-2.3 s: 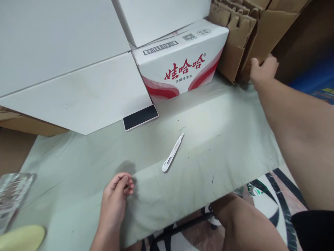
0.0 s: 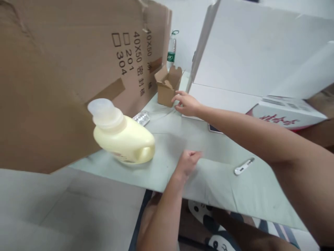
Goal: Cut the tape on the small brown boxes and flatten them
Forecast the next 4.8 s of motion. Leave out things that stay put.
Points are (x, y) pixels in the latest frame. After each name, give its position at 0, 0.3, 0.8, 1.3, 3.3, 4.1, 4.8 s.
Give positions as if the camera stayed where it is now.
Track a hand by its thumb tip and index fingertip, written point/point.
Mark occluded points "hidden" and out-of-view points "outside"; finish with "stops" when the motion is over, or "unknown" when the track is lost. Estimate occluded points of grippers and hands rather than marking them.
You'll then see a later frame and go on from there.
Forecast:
white utility knife: (243, 167) (243, 167) (243, 167) (243, 167) (243, 167) (243, 167) (286, 174)
small brown cardboard box: (168, 88) (168, 88) (188, 123) (236, 171) (229, 144) (231, 165) (230, 163)
left hand: (205, 151)/(192, 161) (195, 148)/(184, 158) (176, 147)/(173, 149) (201, 146)/(199, 134) unknown
right hand: (177, 107)/(172, 103) (167, 95)/(164, 92) (209, 128)/(207, 129) (283, 194)/(286, 189) (271, 199)/(255, 170) (265, 189)/(249, 178) (280, 175)/(283, 172)

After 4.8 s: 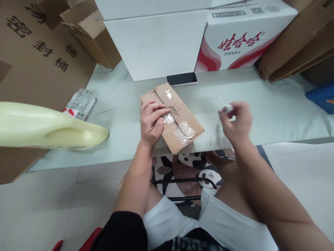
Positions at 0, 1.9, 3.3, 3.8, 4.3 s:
small brown cardboard box: (173, 118) (173, 113) (180, 97) (184, 99) (187, 104)
left hand: (161, 117)/(170, 112) (162, 113)/(152, 96) (153, 109)/(153, 111) (167, 114)/(163, 105) (167, 119)/(161, 109)

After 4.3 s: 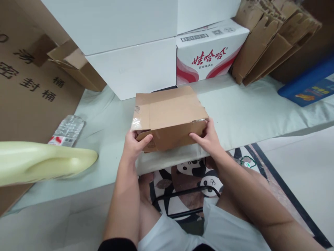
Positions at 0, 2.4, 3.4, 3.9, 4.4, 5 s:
small brown cardboard box: (170, 117) (150, 123) outside (320, 56) (282, 34) (261, 55)
left hand: (151, 135)/(146, 126) (108, 131)/(121, 126) (114, 124)/(126, 122) (122, 122)/(131, 122) (128, 116)/(135, 118) (109, 125)/(115, 130)

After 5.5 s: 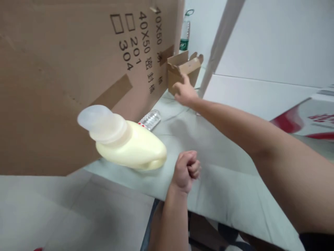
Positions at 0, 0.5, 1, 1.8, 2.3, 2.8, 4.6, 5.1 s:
small brown cardboard box: (184, 73) (183, 98) (262, 202) (292, 198) (271, 193) outside (313, 199) (314, 198)
left hand: (196, 153)/(186, 164) (209, 164)/(206, 171) (210, 153)/(204, 139) (262, 164)/(239, 143) (253, 164)/(246, 154) unknown
right hand: (178, 96)/(174, 92) (195, 109)/(192, 110) outside outside outside outside unknown

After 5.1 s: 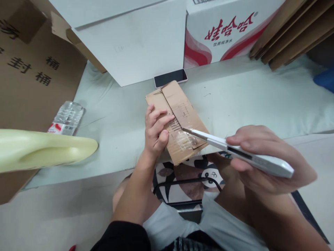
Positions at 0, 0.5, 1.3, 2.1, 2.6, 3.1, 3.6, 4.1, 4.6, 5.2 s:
white utility knife: (252, 149) (227, 164) (237, 166) (225, 156) (238, 174) (254, 188) (246, 174) (219, 158) (230, 161) (251, 165)
small brown cardboard box: (177, 122) (179, 122) (178, 123) (176, 124) (176, 123) (178, 123) (177, 121) (176, 117) (182, 113) (182, 110)
left hand: (166, 131)/(175, 119) (165, 130)/(174, 118) (166, 130)/(174, 120) (165, 129)/(173, 120) (165, 129)/(174, 119) (165, 129)/(174, 119) (161, 129)/(166, 113) (192, 147)/(188, 122) (190, 142)/(182, 141) (188, 141)/(183, 146)

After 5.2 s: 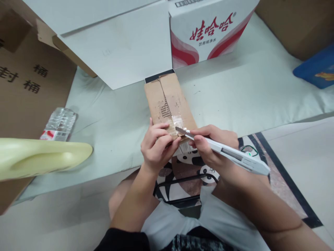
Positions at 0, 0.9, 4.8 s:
white utility knife: (225, 151) (275, 147) (181, 113)
small brown cardboard box: (169, 108) (164, 103) (229, 68)
left hand: (177, 137)/(172, 142) (129, 126)/(131, 122) (105, 123)/(101, 113)
right hand: (191, 135)/(187, 135) (237, 127)/(214, 129) (257, 101)/(261, 102)

